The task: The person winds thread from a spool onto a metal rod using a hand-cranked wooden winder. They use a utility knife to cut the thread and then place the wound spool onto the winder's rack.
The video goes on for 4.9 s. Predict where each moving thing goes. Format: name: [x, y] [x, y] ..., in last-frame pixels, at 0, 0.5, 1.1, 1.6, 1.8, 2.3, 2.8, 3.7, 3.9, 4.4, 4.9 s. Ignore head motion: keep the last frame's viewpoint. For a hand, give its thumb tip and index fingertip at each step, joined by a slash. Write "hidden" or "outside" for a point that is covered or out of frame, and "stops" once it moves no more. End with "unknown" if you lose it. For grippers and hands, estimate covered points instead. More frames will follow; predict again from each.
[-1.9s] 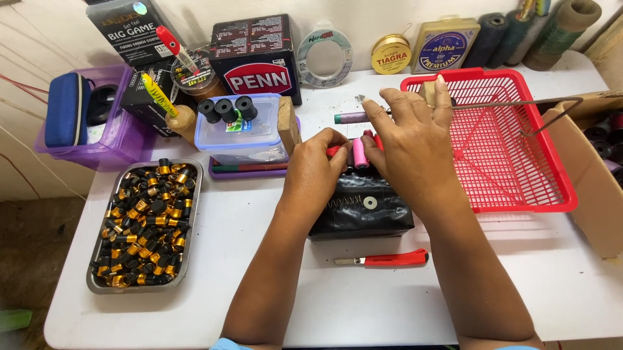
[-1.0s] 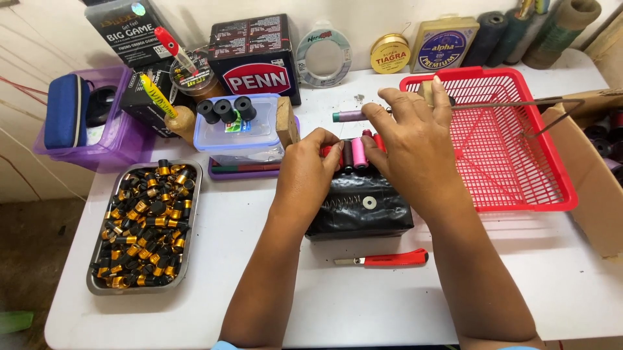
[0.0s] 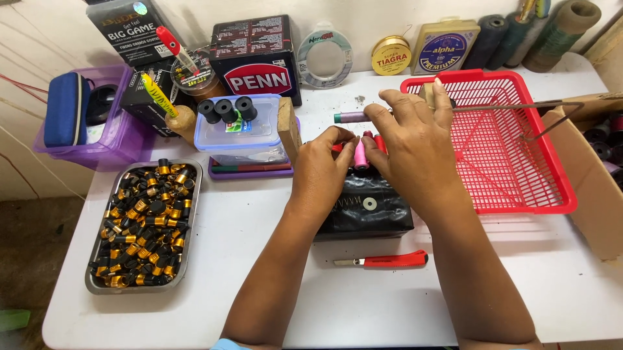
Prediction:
left hand: [354, 141]/[354, 141] [359, 140]/[362, 140] [355, 155]/[348, 137] [360, 134]/[359, 136] [362, 133]/[363, 132] [364, 130]/[365, 128] [365, 130]/[367, 123] [366, 138]/[365, 133] [340, 141]/[343, 130] [347, 115]/[341, 110] [335, 136]/[341, 104]
right hand: [363, 136]/[370, 110] [362, 134]/[367, 101] [368, 137]/[369, 101] [367, 139]/[371, 111] [368, 138]/[370, 111] [368, 137]/[368, 110] [369, 131]/[365, 102] [376, 130]/[370, 108] [380, 130]/[370, 108] [383, 129]/[371, 99] [477, 109]/[468, 69]

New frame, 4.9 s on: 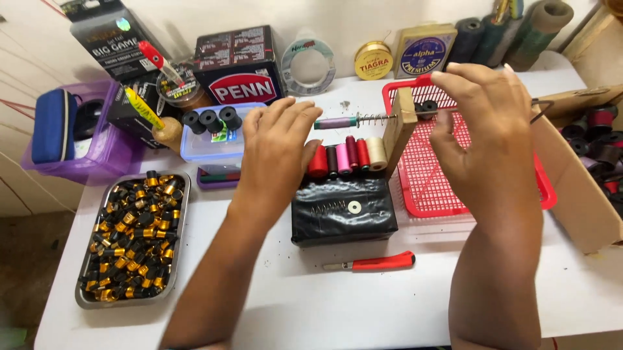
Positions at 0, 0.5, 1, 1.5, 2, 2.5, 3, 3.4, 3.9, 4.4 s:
small purple thread spool with green core: [336, 123] [336, 123] [335, 123] [295, 129] [327, 230] [312, 274] [322, 252] [330, 266] [323, 271] [327, 158]
left hand: [315, 142]/[318, 111] [341, 131]/[324, 114] [336, 131]/[316, 125] [297, 139]/[282, 128] [329, 242]/[319, 223] [314, 284]/[313, 267] [321, 256]/[336, 259] [331, 267]/[346, 273] [325, 278]/[328, 269] [330, 164]/[321, 149]
right hand: [445, 112]/[433, 74] [453, 114]/[439, 76] [458, 116]/[449, 88] [465, 110]/[461, 82] [530, 134]/[554, 77] [377, 212]/[391, 216] [333, 277]/[344, 246] [335, 275]/[334, 248] [326, 282]/[325, 256] [389, 257]/[392, 240]

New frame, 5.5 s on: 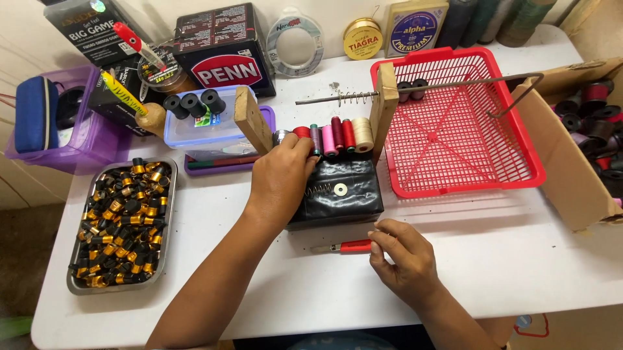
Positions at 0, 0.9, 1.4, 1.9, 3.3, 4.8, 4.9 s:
small purple thread spool with green core: [316, 140] [320, 142] [320, 142] [303, 132] stops
left hand: [314, 160]/[305, 155] [323, 166]/[324, 113] [324, 167]/[324, 114] [312, 181]/[306, 119] [195, 184]/[202, 179] [232, 188]/[232, 185] [236, 187]/[237, 183]
right hand: [376, 242]/[372, 233] [375, 243]/[372, 238] [372, 243]/[370, 239] [372, 243]/[370, 240] [353, 165]/[350, 122] [337, 156]/[326, 110] [340, 156]/[326, 110]

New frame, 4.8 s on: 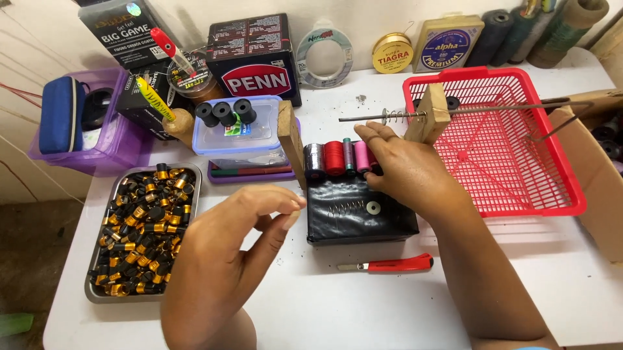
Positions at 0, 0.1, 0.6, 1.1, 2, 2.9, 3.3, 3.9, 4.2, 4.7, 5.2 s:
maroon thread spool: [373, 156] [372, 156] [371, 157] [344, 177] [406, 161] [349, 147] [370, 160] [364, 163] [368, 167] [367, 168] [400, 135]
left hand: [290, 214]/[292, 212] [293, 212]/[297, 209] [299, 212]/[303, 205] [304, 175]/[317, 168] [359, 187]/[364, 162] [353, 172]/[349, 135] [352, 174]/[365, 161] [343, 168]/[349, 158] [349, 168]/[352, 151] [363, 181]/[359, 177] [358, 206]/[352, 203]
right hand: [371, 175]/[361, 127] [374, 175]/[360, 127] [372, 165]/[359, 128] [349, 213]/[346, 150] [393, 203]/[414, 124] [397, 155]/[384, 140] [401, 163]/[393, 134] [388, 181]/[385, 144] [381, 184]/[376, 157] [383, 184]/[383, 158] [412, 155]/[415, 133]

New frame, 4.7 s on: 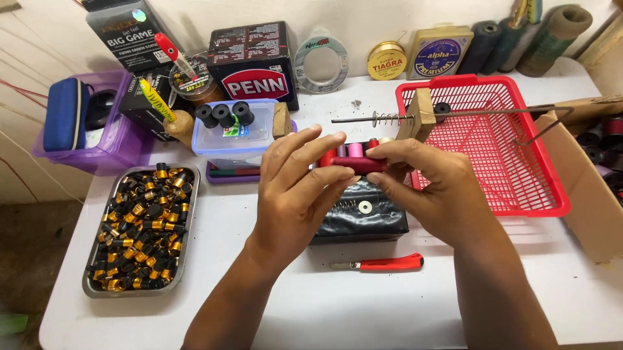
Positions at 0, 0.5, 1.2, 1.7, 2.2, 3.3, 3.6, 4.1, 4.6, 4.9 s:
maroon thread spool: [357, 165] [388, 135] [371, 154] [381, 151] [374, 176] [369, 168] [366, 167] [371, 159] [392, 153] [385, 158]
left hand: [351, 176]/[348, 172] [348, 202]/[343, 199] [371, 192]/[376, 171] [357, 207]/[359, 209] [334, 169]/[350, 167] [367, 208]/[361, 222] [372, 214]/[366, 215] [368, 223]/[361, 228] [374, 234]/[365, 239] [363, 234]/[356, 239]
right hand: [372, 181]/[371, 156] [398, 153]/[401, 132] [388, 163]/[385, 151] [391, 172]/[393, 143] [366, 187]/[362, 168] [371, 185]/[378, 171] [374, 180]/[381, 166] [369, 176]/[387, 177] [381, 162]/[374, 139] [384, 169]/[375, 151]

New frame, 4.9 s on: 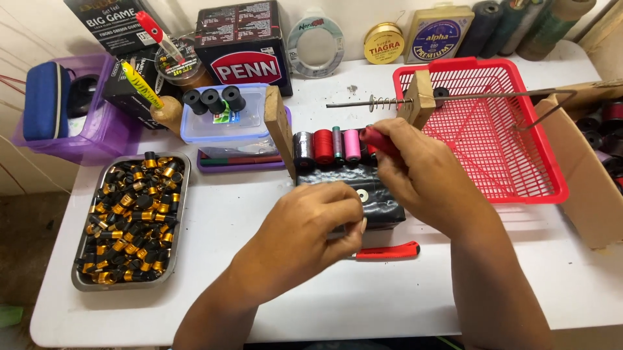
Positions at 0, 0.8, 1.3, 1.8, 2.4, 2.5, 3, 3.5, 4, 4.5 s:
maroon thread spool: [383, 144] [400, 134] [411, 134] [372, 157] [457, 115] [476, 124] [507, 154] [475, 152] [482, 130] [525, 130]
left hand: [359, 222]/[352, 228] [370, 232]/[357, 242] [367, 234]/[348, 234] [376, 195]/[375, 191] [381, 280]/[369, 267] [373, 269]/[367, 254] [349, 251]/[345, 237] [352, 249]/[347, 237] [351, 248]/[345, 236] [349, 243]/[343, 233]
right hand: [381, 155]/[372, 136] [399, 157]/[410, 129] [414, 152]/[421, 123] [380, 175]/[387, 145] [463, 131]/[488, 107] [480, 141]/[514, 113] [512, 176]/[549, 142] [491, 181]/[524, 143] [501, 166]/[533, 126] [543, 161]/[585, 128]

